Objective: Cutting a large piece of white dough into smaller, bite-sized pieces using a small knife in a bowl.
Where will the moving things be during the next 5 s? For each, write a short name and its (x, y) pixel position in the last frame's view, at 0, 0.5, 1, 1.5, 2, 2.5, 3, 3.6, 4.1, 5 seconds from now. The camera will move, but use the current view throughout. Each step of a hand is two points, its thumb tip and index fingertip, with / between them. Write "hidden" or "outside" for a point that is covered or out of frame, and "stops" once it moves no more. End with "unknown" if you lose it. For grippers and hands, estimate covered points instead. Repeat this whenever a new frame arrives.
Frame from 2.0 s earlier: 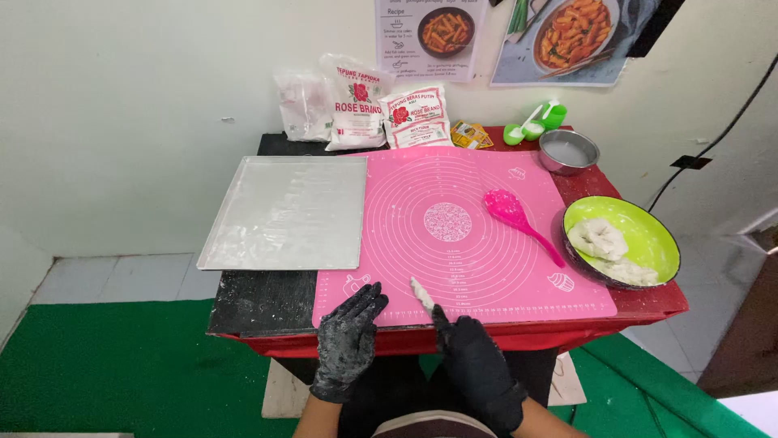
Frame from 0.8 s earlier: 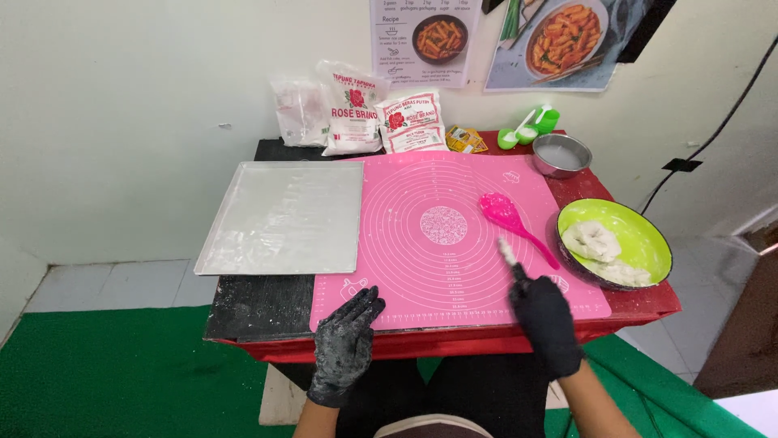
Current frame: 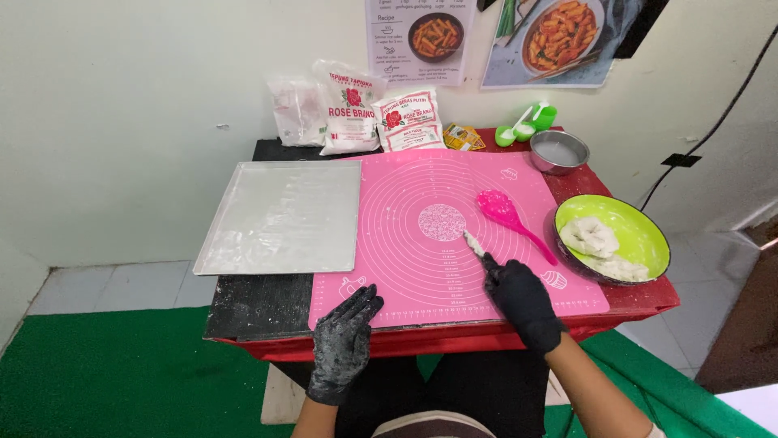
small knife with green handle: (481, 253) (502, 239) (479, 266) (439, 257) (382, 244) (397, 214) (428, 194) (469, 181) (499, 202) (620, 243)
left hand: (362, 326)/(382, 299) (365, 323)/(380, 300) (362, 324)/(380, 299) (364, 323)/(379, 299) (364, 326)/(378, 301) (363, 326)/(377, 301) (363, 327)/(377, 302) (364, 327)/(378, 302) (363, 327)/(379, 301) (413, 318)/(426, 291)
right hand: (489, 278)/(484, 255) (507, 257)/(504, 250) (491, 292)/(499, 292) (457, 285)/(460, 288) (395, 260)/(395, 251) (404, 230)/(416, 228) (430, 210)/(434, 204) (468, 196)/(467, 173) (507, 234)/(504, 206) (625, 241)/(624, 238)

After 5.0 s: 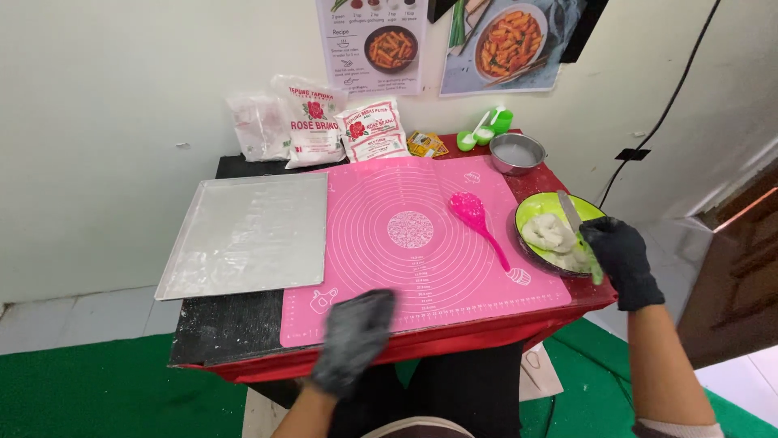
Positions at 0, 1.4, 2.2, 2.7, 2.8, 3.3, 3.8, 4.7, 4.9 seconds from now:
small knife with green handle: (580, 234) (566, 214) (562, 222) (514, 194) (496, 173) (316, 162) (269, 170) (286, 167) (286, 165)
green bowl of white dough: (563, 232) (563, 232) (563, 232) (563, 232) (563, 232) (565, 234) (524, 222) (396, 266) (396, 266)
pink plastic rice spoon: (474, 219) (474, 219) (474, 219) (474, 219) (474, 219) (474, 219) (474, 219) (459, 213) (460, 212)
left hand: (383, 322)/(394, 294) (553, 238)/(549, 228) (536, 245)/(538, 241) (507, 225)/(496, 199) (497, 201)/(487, 186) (337, 196)/(323, 179) (302, 191)/(287, 189) (302, 189)/(294, 187) (298, 192)/(294, 187)
right hand: (584, 232)/(583, 229) (567, 202)/(594, 200) (597, 195)/(598, 190) (576, 220)/(584, 223) (601, 225)/(599, 221) (610, 239)/(620, 247) (576, 201)/(580, 206) (468, 236)/(483, 237) (475, 233)/(487, 235)

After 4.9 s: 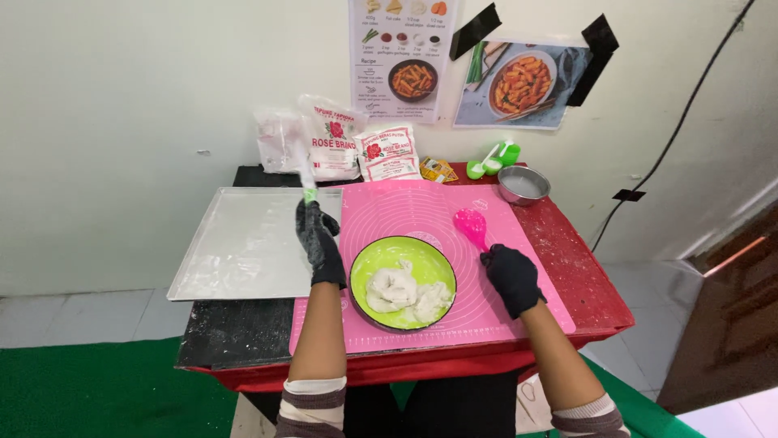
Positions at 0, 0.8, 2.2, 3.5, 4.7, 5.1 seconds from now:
small knife with green handle: (306, 178) (334, 174) (484, 182) (493, 246) (470, 276) (474, 247)
pink plastic rice spoon: (474, 232) (420, 186) (400, 246) stops
left hand: (315, 204)/(311, 199) (327, 200)/(331, 198) (426, 234)/(426, 208) (389, 216)/(385, 192) (388, 213)/(377, 189) (389, 213)/(378, 188)
right hand: (482, 257)/(493, 259) (445, 207)/(451, 228) (487, 221)/(486, 193) (509, 259)/(510, 257) (482, 284)/(487, 286) (484, 257)/(483, 253)

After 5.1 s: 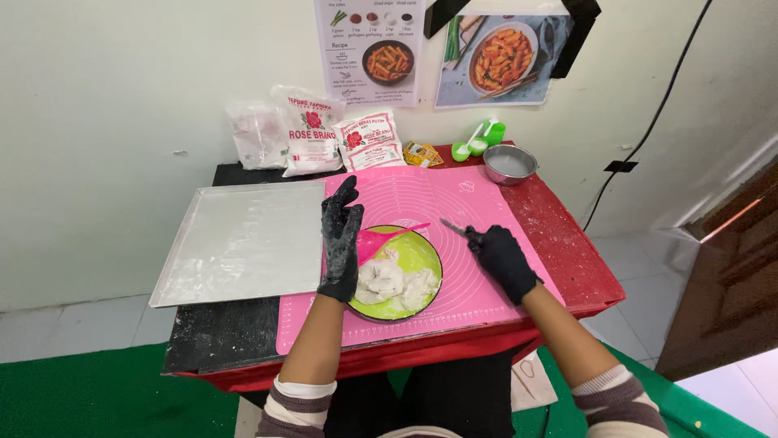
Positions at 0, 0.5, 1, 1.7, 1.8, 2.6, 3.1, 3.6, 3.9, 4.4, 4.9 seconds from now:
small knife with green handle: (459, 231) (477, 202) (493, 194) (437, 243) (439, 240) (471, 186) (475, 196) (466, 205) (454, 204) (427, 205) (461, 185)
left hand: (361, 205)/(348, 180) (359, 204)/(346, 179) (355, 204)/(344, 179) (361, 208)/(351, 180) (364, 208)/(352, 179) (356, 205)/(345, 176) (346, 201)/(334, 174) stops
right hand: (470, 241)/(469, 237) (484, 201)/(496, 215) (493, 204)/(501, 206) (449, 262)/(447, 252) (451, 255)/(452, 249) (471, 187)/(485, 197) (480, 203)/(485, 189) (466, 223)/(471, 206) (461, 220)/(459, 203) (438, 221)/(431, 205) (455, 192)/(466, 196)

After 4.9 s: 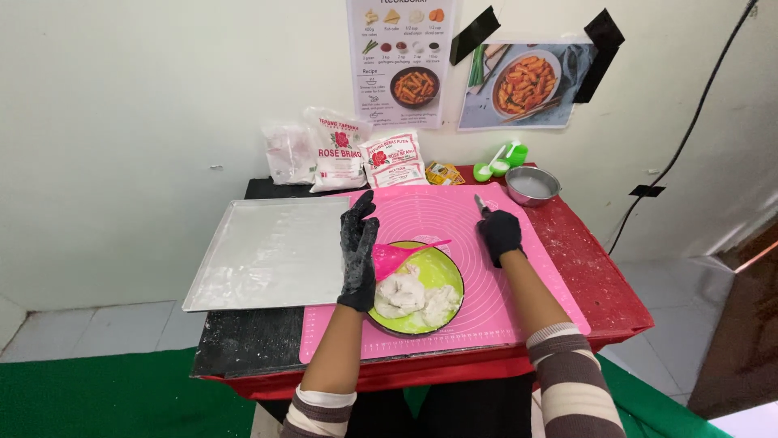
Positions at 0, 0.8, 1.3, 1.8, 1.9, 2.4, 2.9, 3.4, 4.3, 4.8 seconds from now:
small knife with green handle: (483, 206) (487, 242) (486, 244) (527, 230) (530, 229) (531, 219) (527, 220) (478, 273) (538, 246) (477, 275)
right hand: (477, 213)/(487, 217) (494, 266)/(497, 252) (492, 268)/(495, 261) (529, 240)/(531, 241) (531, 239)/(535, 241) (531, 247)/(535, 234) (526, 237)/(525, 229) (493, 307)/(486, 285) (544, 266)/(543, 249) (510, 289)/(516, 287)

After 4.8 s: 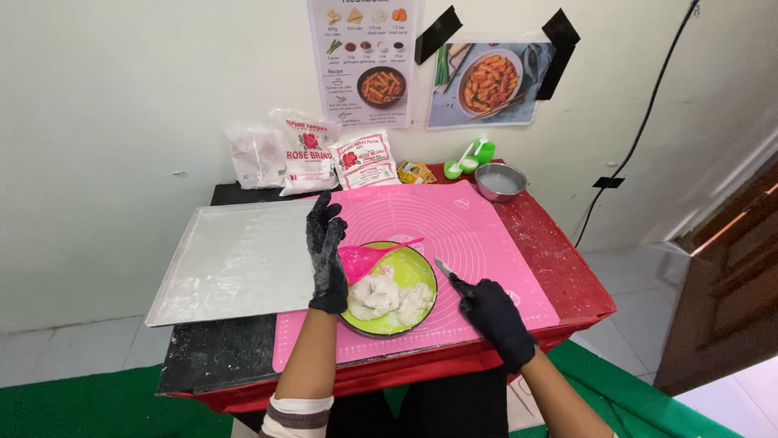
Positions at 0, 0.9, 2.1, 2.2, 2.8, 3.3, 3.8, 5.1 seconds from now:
small knife with green handle: (447, 271) (531, 249) (462, 305) (474, 303) (505, 313) (505, 318) (487, 318) (506, 317)
right hand: (478, 283)/(484, 281) (529, 274)/(536, 261) (475, 346)/(469, 314) (484, 349)/(480, 315) (521, 357)/(522, 342) (515, 365)/(521, 365) (499, 367)/(496, 341) (511, 361)/(513, 331)

